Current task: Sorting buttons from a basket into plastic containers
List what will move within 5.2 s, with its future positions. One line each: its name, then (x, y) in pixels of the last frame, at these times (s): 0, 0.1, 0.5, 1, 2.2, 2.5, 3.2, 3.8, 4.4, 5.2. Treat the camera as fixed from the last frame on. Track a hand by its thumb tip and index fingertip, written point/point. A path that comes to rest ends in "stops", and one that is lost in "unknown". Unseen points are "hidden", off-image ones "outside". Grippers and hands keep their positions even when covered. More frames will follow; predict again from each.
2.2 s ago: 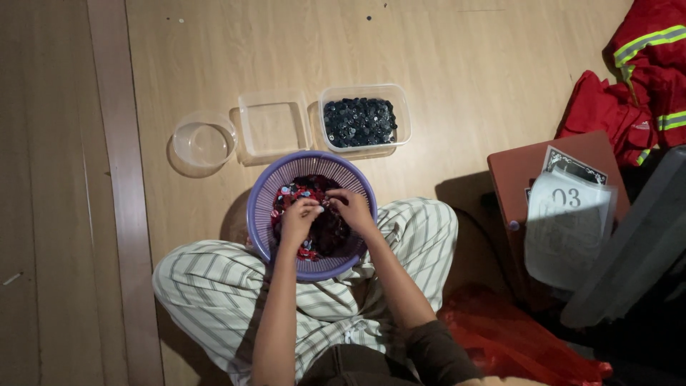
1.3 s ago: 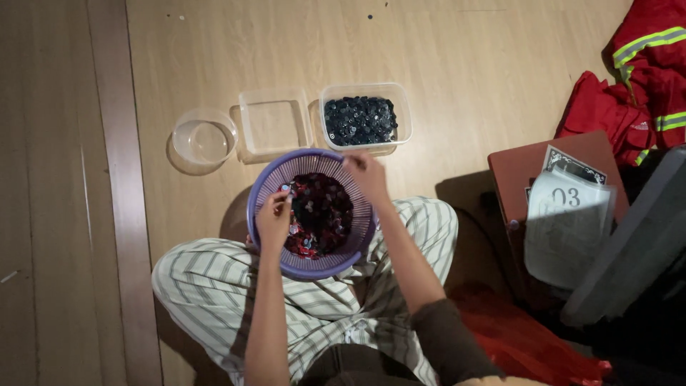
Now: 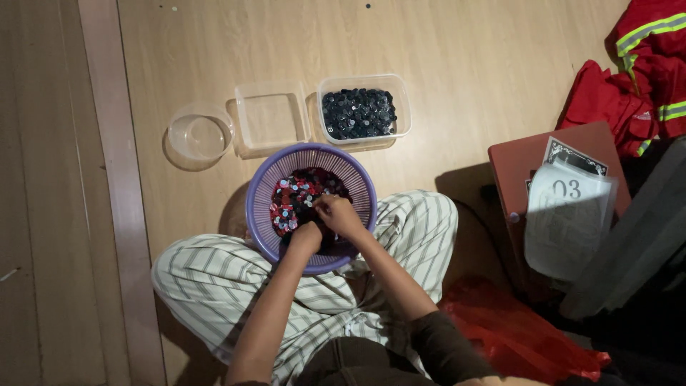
small bunch of dark buttons: hidden hidden (310, 202) (311, 203) (310, 206) (309, 204) (331, 128) hidden hidden hidden
left hand: (314, 234)/(314, 236) (317, 238)/(316, 238) (313, 208)/(311, 200) (315, 210)/(313, 200) (309, 208)/(310, 202) (305, 205)/(310, 198) (338, 128)/(330, 117) (314, 244)/(318, 222) (307, 213)/(307, 205) (312, 197)/(312, 189)
right hand: (315, 209)/(314, 204) (317, 206)/(314, 201) (318, 200)/(314, 195) (315, 206)/(314, 199) (317, 209)/(314, 199) (317, 208)/(315, 195) (312, 215)/(311, 204) (324, 231)/(316, 227) (329, 209)/(322, 201) (330, 188)/(323, 184)

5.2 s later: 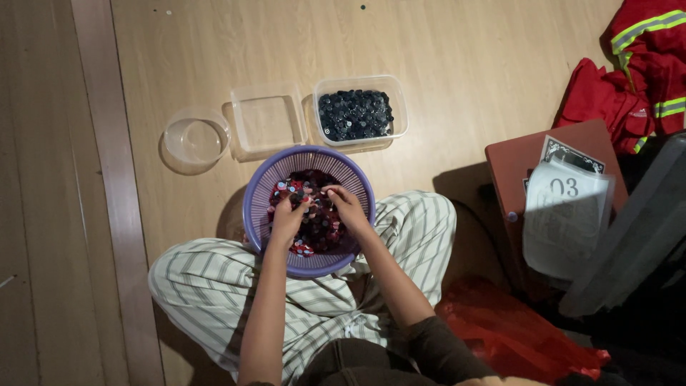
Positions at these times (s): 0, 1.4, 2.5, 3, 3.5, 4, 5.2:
small handful of mixed buttons: (298, 199) (314, 202) (301, 201) (301, 214) (345, 132) hidden hidden
left hand: (311, 198)/(311, 190) (314, 210)/(318, 194) (301, 204)/(305, 189) (309, 214)/(312, 209) (345, 153)/(349, 127) (307, 209)/(309, 202) (308, 212)/(308, 201)
right hand: (329, 189)/(322, 185) (319, 201)/(318, 195) (329, 192)/(332, 182) (340, 173)/(343, 162) (315, 217)/(318, 208) (328, 222)/(329, 217) (320, 227)/(313, 222)

